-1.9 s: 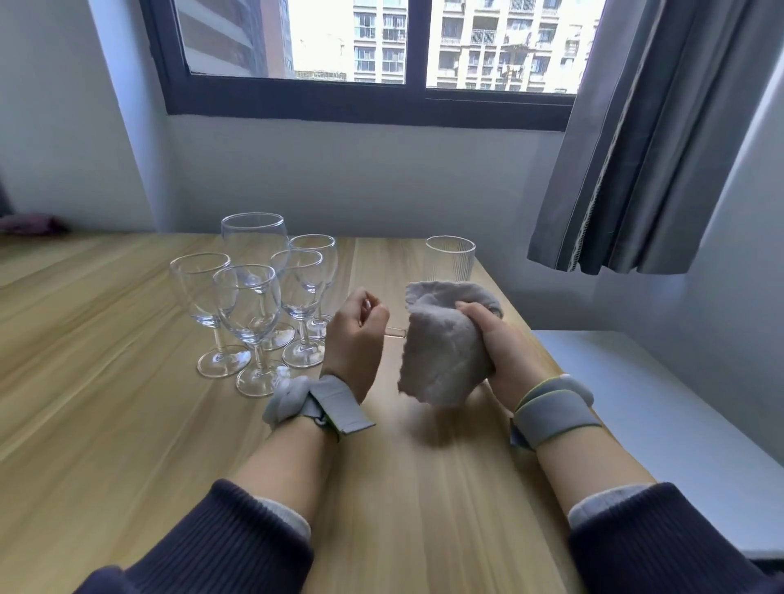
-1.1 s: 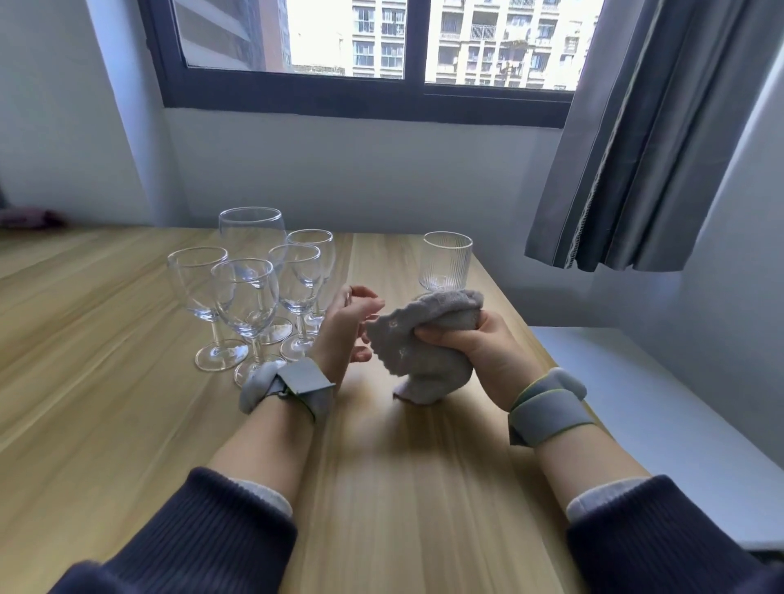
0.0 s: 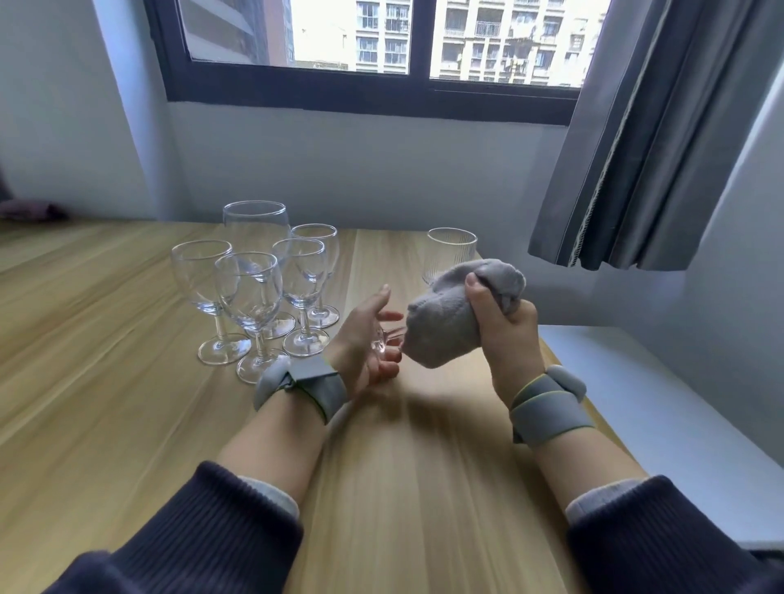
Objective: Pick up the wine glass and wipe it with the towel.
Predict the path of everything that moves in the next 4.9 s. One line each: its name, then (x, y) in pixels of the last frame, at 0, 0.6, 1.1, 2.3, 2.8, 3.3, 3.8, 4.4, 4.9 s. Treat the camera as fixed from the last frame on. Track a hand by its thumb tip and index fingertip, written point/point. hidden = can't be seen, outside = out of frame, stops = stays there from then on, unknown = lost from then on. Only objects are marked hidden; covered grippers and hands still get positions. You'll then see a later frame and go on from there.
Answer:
clear wine glass: (426, 323) (430, 328) (423, 326) (414, 326) (423, 320) (413, 294) (403, 283) (402, 274) (398, 278)
grey and pink towel: (456, 314) (457, 328) (454, 309) (441, 310) (462, 314) (509, 281) (470, 279) (448, 317) (473, 306)
left hand: (393, 293)/(404, 324) (398, 285)/(394, 297) (382, 331)/(382, 333) (370, 331)/(369, 336) (377, 292)/(379, 306) (368, 315)/(364, 317) (363, 312)/(363, 320) (362, 311)/(360, 320) (353, 312)/(354, 319)
right hand: (469, 278)/(462, 303) (482, 297)/(474, 304) (483, 269)/(475, 312) (461, 281)/(469, 323) (498, 276)/(489, 316) (546, 268)/(528, 275) (470, 293)/(470, 297) (463, 306)/(452, 286) (501, 298)/(493, 271)

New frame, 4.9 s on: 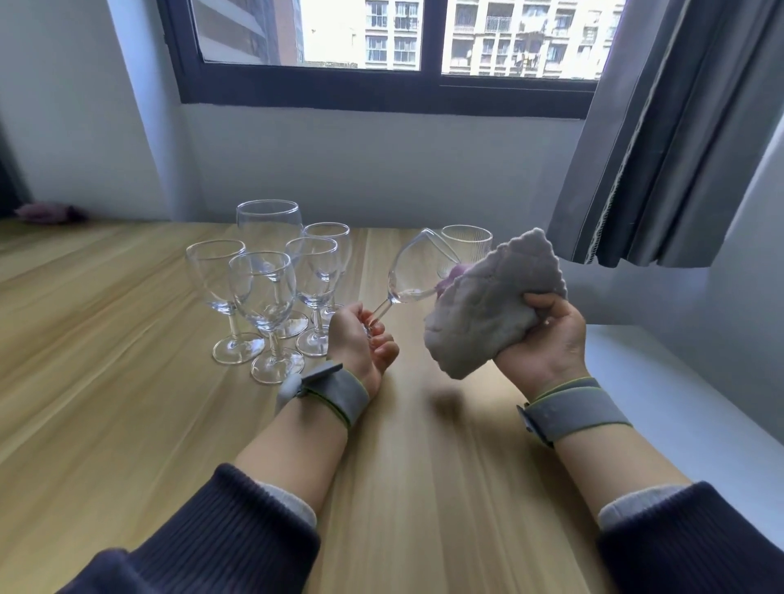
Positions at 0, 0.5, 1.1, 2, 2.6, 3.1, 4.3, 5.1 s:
clear wine glass: (412, 276) (423, 281) (421, 281) (430, 279) (482, 312) (485, 306) (465, 311) (483, 307)
grey and pink towel: (490, 304) (484, 309) (483, 310) (472, 314) (487, 314) (485, 317) (478, 323) (484, 317)
left hand: (367, 311)/(368, 318) (376, 310)/(379, 318) (358, 292)/(372, 303) (376, 297)/(381, 312) (450, 319)/(434, 327) (424, 319)/(423, 324) (399, 316)/(402, 327) (415, 326)/(422, 338)
right hand: (520, 296)/(510, 268) (519, 290)/(497, 261) (511, 286)/(488, 268) (482, 280)/(455, 269) (492, 268)/(476, 282) (494, 270)/(463, 282) (485, 269)/(458, 273) (481, 264)/(458, 268)

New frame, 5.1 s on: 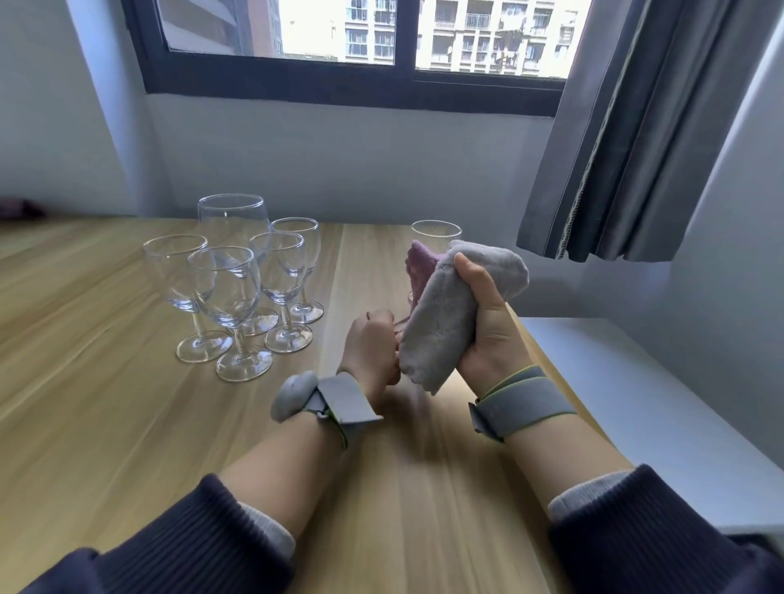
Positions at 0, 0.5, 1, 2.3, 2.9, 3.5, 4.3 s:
clear wine glass: (448, 301) (459, 309) (443, 305) (454, 308) (453, 306) (464, 310) (471, 306)
left hand: (384, 321)/(389, 333) (398, 302)/(396, 306) (401, 341)/(404, 348) (402, 324)/(401, 333) (402, 324)/(411, 337) (421, 300)/(446, 323) (447, 333)/(419, 312)
right hand: (444, 259)/(423, 263) (461, 260)/(440, 268) (429, 274)/(419, 269) (451, 260)/(427, 265) (442, 268)/(430, 272) (463, 264)/(445, 275) (466, 262)/(446, 280)

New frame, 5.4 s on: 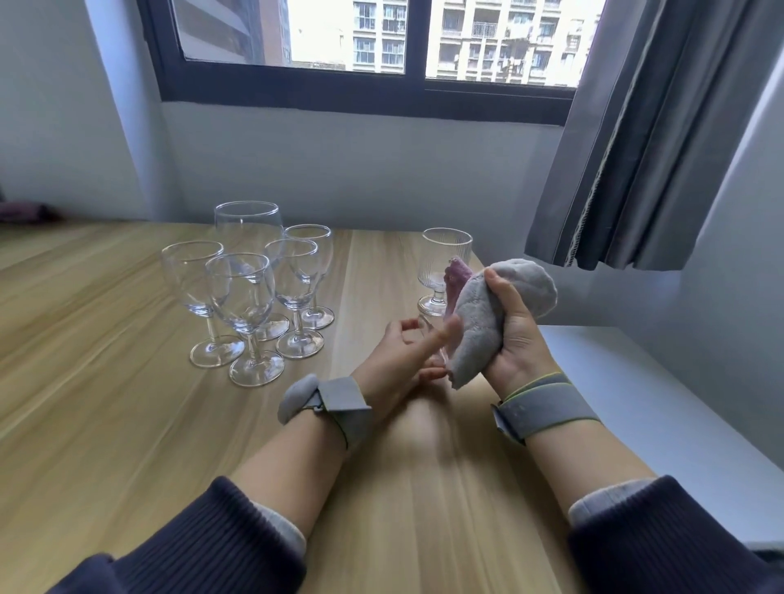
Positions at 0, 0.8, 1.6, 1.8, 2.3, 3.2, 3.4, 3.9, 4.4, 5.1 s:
clear wine glass: (488, 306) (508, 298) (430, 328) (429, 329) (419, 330) (413, 329) (425, 331) stops
grey and pink towel: (481, 315) (475, 329) (452, 329) (451, 332) (443, 334) stops
left hand: (457, 315)/(437, 323) (392, 293)/(404, 306) (428, 284)/(414, 288) (433, 303)/(417, 297) (433, 303)/(412, 294) (429, 310)/(404, 311) (429, 348)/(424, 297) (429, 309)/(409, 312) (431, 348)/(432, 296) (432, 339)/(428, 289)
right hand: (477, 270)/(455, 272) (463, 281)/(441, 294) (418, 321)/(441, 316) (421, 324)/(438, 316) (419, 327)/(431, 320) (420, 327)/(427, 320) (430, 330)/(436, 323) (426, 328)/(428, 317) (424, 328)/(434, 319) (434, 325)/(438, 318)

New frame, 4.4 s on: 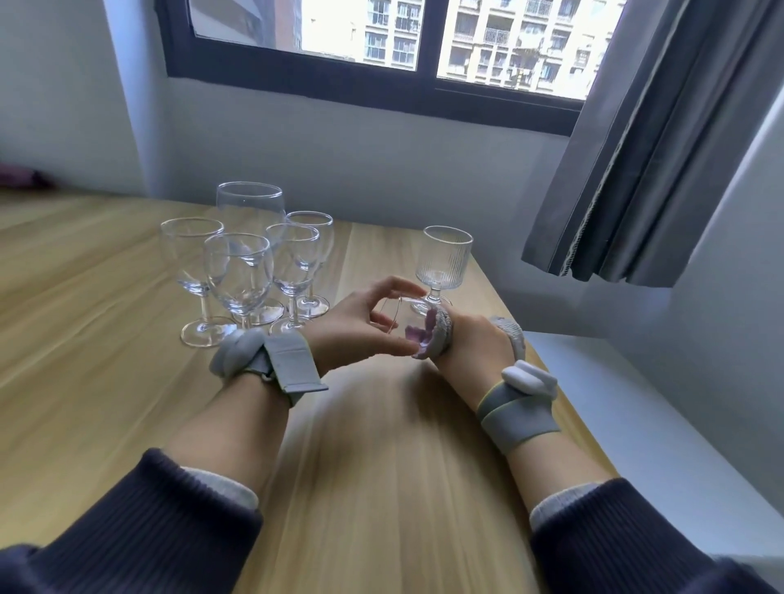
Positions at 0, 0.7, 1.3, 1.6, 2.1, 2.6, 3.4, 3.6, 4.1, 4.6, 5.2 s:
clear wine glass: (419, 328) (418, 325) (409, 325) (404, 323) (413, 328) (409, 325) (411, 323) (399, 319) (381, 316) (387, 311) (413, 314)
grey and pink towel: (439, 332) (438, 330) (430, 330) (427, 328) (432, 333) (432, 331) (435, 329) (428, 325) (443, 320) (464, 303) (453, 345)
left hand: (425, 343)/(430, 292) (428, 334)/(427, 284) (418, 322)/(424, 292) (411, 287)/(398, 295) (410, 347)/(424, 292) (428, 306)/(402, 307) (425, 293)/(406, 292) (400, 279)/(388, 298) (363, 277)/(358, 303) (353, 271)/(359, 301) (408, 289)/(391, 285)
right hand: (419, 324)/(429, 315) (429, 321)/(433, 315) (415, 322)/(423, 312) (421, 321)/(422, 308) (427, 331)/(427, 320) (423, 320)/(425, 312) (424, 315)/(428, 303) (426, 346)/(427, 333) (433, 313)/(430, 284) (512, 268)/(462, 278) (447, 307)/(448, 321)

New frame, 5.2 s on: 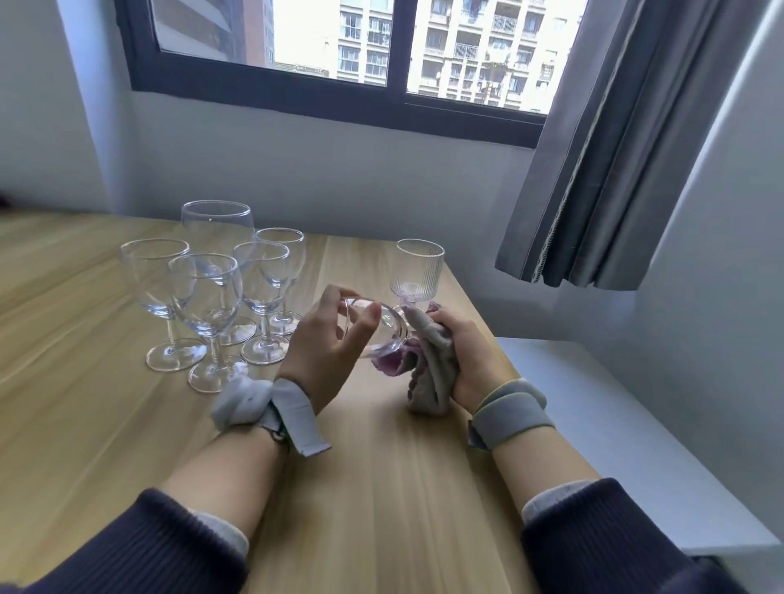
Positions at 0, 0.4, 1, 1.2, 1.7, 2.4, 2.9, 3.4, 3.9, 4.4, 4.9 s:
clear wine glass: (386, 328) (381, 325) (375, 331) (380, 328) (369, 341) (377, 327) (372, 344) (380, 328) (367, 344) (374, 330) (364, 345)
grey and pink towel: (428, 358) (426, 361) (421, 353) (430, 372) (412, 341) (425, 369) (415, 340) (430, 368) (411, 339) (418, 366) (404, 341)
left hand: (378, 305)/(363, 301) (363, 286)/(358, 304) (347, 287)/(354, 325) (371, 297)/(358, 300) (347, 311)/(357, 351) (360, 298)/(358, 295) (347, 314)/(361, 352) (365, 301)/(364, 292) (344, 314)/(356, 353) (359, 292)/(350, 299) (339, 317)/(353, 357)
right hand: (421, 320)/(421, 334) (427, 312)/(420, 332) (425, 309)/(417, 322) (421, 330)/(419, 346) (422, 306)/(427, 319) (419, 324)/(414, 341) (426, 309)/(429, 321) (422, 329)/(417, 344) (420, 302)/(422, 314) (426, 312)/(414, 334) (414, 304)/(415, 312)

